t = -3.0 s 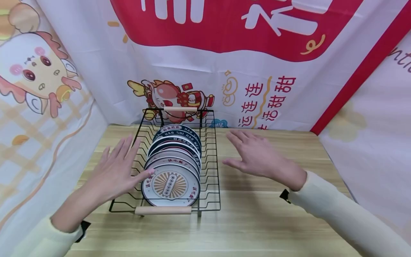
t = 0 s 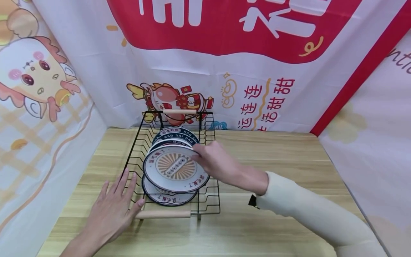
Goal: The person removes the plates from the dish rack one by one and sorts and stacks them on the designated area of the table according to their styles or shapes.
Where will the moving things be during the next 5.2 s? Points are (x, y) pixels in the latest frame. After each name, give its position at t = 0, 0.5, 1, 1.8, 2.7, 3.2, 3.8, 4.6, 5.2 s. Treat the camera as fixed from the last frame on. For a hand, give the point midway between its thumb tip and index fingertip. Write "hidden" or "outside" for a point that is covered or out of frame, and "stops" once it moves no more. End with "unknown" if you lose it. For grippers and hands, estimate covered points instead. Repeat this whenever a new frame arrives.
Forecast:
white plate with orange sunburst: (177, 168) (212, 132) (241, 118) (245, 132) (238, 141) stops
right hand: (189, 158) (227, 125) (253, 114) (255, 135) (248, 144) (250, 148) (250, 149) (251, 140) (218, 136)

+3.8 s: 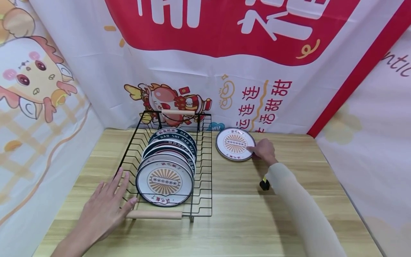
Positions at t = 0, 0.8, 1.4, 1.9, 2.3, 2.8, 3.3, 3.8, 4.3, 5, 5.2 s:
white plate with orange sunburst: (164, 182) (164, 182) (164, 182) (164, 182) (164, 182) (166, 183) (166, 183) (166, 183) (167, 183) (167, 178) (170, 170)
right hand: (248, 150) (248, 141) (216, 137) (190, 149) (171, 161) (167, 166) (165, 167) (164, 167) (167, 165) (170, 167) (173, 161)

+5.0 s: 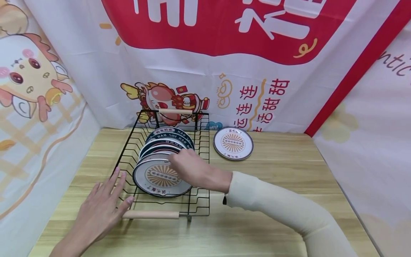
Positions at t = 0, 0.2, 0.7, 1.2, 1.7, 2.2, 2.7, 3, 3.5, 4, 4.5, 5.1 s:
white plate with orange sunburst: (162, 177) (163, 169) (177, 140) (206, 114) (229, 109) (242, 121) (246, 134) (245, 137) (242, 141) (236, 142) (232, 142) (231, 140)
right hand: (167, 166) (170, 160) (187, 131) (218, 107) (241, 106) (255, 120) (257, 132) (256, 137) (254, 145) (250, 148) (246, 150) (238, 136)

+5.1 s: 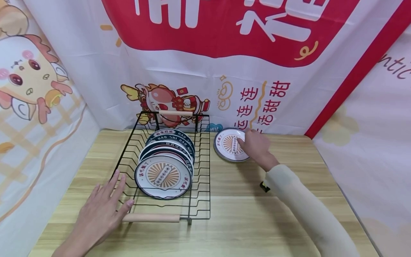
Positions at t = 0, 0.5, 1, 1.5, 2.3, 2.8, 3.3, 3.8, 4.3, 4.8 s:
white plate with orange sunburst: (163, 176) (163, 176) (163, 176) (163, 176) (163, 176) (163, 176) (164, 176) (167, 167) (174, 153) (191, 134)
right hand: (239, 138) (208, 137) (172, 158) (167, 165) (168, 165) (168, 166) (169, 167) (175, 161) (182, 147) (203, 130)

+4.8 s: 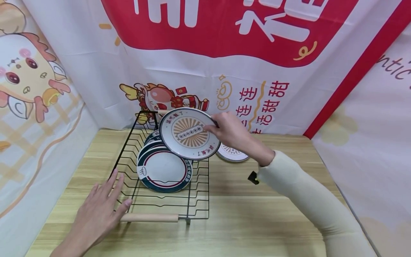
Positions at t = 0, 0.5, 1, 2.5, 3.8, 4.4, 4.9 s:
white plate with orange sunburst: (190, 133) (209, 118) (227, 115) (248, 135) (238, 143) (233, 144) (232, 144)
right hand: (202, 129) (223, 116) (238, 113) (257, 135) (250, 149) (245, 150) (245, 150)

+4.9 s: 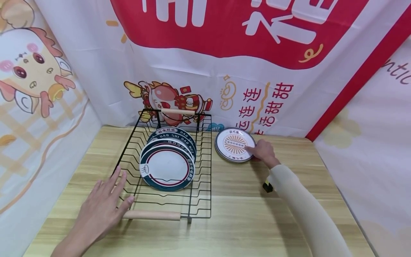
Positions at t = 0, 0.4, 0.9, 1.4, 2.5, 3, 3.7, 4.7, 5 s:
right hand: (247, 151) (247, 151) (247, 151) (249, 146) (183, 153) (177, 155) (174, 154) (174, 156) (173, 158)

